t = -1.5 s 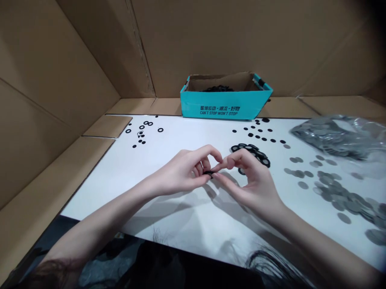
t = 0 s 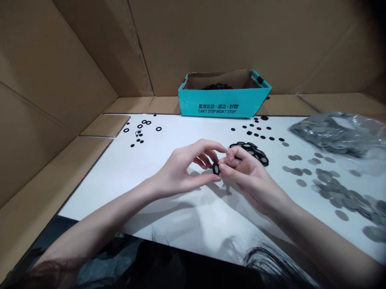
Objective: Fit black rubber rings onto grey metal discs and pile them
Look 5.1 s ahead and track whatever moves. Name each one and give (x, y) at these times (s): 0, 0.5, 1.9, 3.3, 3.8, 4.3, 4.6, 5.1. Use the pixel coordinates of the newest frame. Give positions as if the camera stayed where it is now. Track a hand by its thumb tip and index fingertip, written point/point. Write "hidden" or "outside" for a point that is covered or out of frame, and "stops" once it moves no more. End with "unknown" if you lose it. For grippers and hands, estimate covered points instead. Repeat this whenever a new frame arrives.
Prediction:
black rubber ring with grey disc: (216, 169) (214, 169) (216, 170) (251, 148) hidden hidden hidden hidden
left hand: (221, 179)/(226, 157) (222, 179)/(230, 157) (220, 180)/(219, 158) (180, 134)/(178, 124) (135, 124)/(134, 104) (149, 127)/(151, 119) (149, 126)/(152, 120) (152, 125)/(154, 117)
right hand: (218, 163)/(231, 164) (217, 165)/(226, 164) (215, 168)/(228, 160) (252, 146)/(248, 145) (301, 147)/(302, 125) (311, 170)/(309, 165) (321, 183)/(314, 177) (320, 178)/(316, 176)

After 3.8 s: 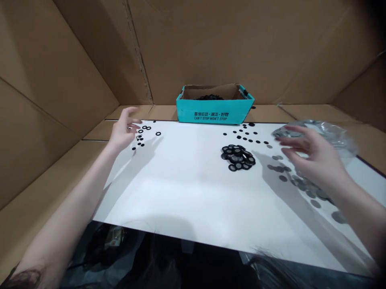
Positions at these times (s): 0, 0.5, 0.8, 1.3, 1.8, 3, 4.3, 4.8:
black rubber ring: (148, 128) (149, 126) (149, 125) (151, 125) (157, 127) (206, 159) (209, 164) (210, 164)
grey metal disc: hidden hidden (298, 175) (294, 172) (289, 170) (208, 161) (209, 166) (210, 165)
left hand: (138, 129)/(138, 111) (149, 132)/(152, 125) (150, 131)/(152, 126) (153, 130)/(154, 123) (159, 130)/(160, 123) (207, 166)/(205, 158) (211, 165)/(208, 153) (213, 165)/(209, 155)
right hand: (280, 147)/(280, 130) (291, 168)/(291, 164) (300, 178)/(296, 174) (299, 175)/(296, 173) (292, 173)/(295, 171) (204, 162)/(214, 166) (207, 166)/(220, 160) (208, 167)/(220, 160)

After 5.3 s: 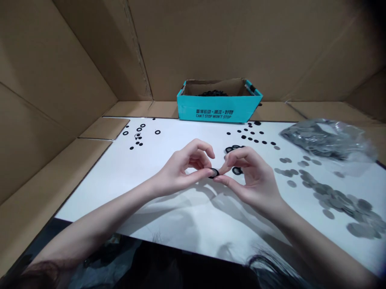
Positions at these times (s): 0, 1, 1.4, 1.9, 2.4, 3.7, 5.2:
left hand: (216, 173)/(210, 160) (213, 176)/(216, 166) (211, 181)/(215, 171) (216, 173)/(213, 161) (212, 175)/(215, 163) (208, 177)/(217, 166) (208, 174)/(224, 159)
right hand: (215, 173)/(229, 170) (214, 172)/(225, 162) (210, 174)/(228, 167) (213, 171)/(231, 163) (212, 171)/(223, 163) (213, 172)/(222, 162) (219, 168)/(230, 159)

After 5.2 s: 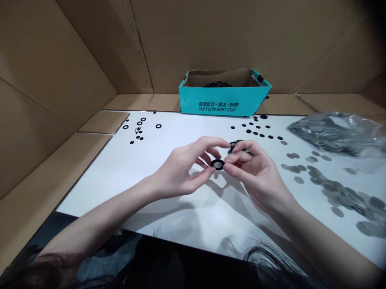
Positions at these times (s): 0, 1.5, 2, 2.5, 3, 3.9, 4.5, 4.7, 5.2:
black rubber ring: (218, 165) (221, 169) (215, 167) (216, 166) (247, 145) hidden hidden hidden hidden
grey metal disc: (218, 165) (221, 169) (215, 167) (231, 155) (247, 145) hidden hidden hidden hidden
black rubber ring: (139, 123) (139, 123) (139, 123) (139, 123) (139, 123) (142, 120) (141, 119) (142, 117) (148, 120)
left hand: (212, 170)/(230, 153) (231, 184)/(248, 159) (223, 175)/(238, 154) (224, 174)/(236, 155) (183, 134)/(185, 110) (139, 125)/(142, 118) (139, 120)/(142, 112) (142, 119)/(144, 110) (148, 121)/(150, 112)
right hand: (224, 163)/(235, 154) (223, 164)/(228, 161) (221, 162)/(230, 154) (213, 172)/(231, 152) (252, 144)/(257, 134) (357, 161)/(342, 146) (339, 172)/(324, 151) (337, 170)/(329, 158) (325, 190)/(325, 177)

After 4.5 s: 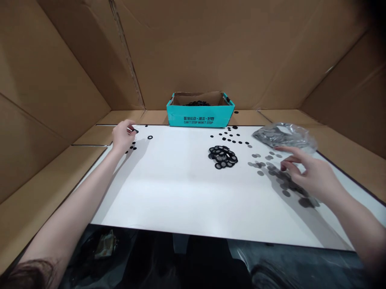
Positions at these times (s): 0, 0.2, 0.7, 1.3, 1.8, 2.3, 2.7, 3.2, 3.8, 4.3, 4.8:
black rubber ring: (136, 132) (137, 130) (142, 132) (145, 133) (164, 138) (195, 163) (196, 164) (196, 165) (196, 167) stops
grey metal disc: hidden hidden hidden (278, 168) (255, 156) (199, 164) (197, 164) (196, 164) (196, 167) stops
left hand: (133, 132)/(136, 126) (137, 131)/(139, 124) (142, 133)/(143, 126) (145, 134)/(146, 126) (167, 138)/(165, 137) (196, 166)/(196, 163) (198, 167)/(194, 166) (198, 165)/(195, 168) (194, 167)/(192, 171) stops
right hand: (284, 164)/(274, 151) (284, 164)/(280, 156) (280, 180)/(280, 170) (281, 168)/(282, 169) (257, 157)/(259, 156) (201, 162)/(202, 166) (203, 162)/(202, 166) (199, 163)/(199, 169) (202, 167)/(204, 173) stops

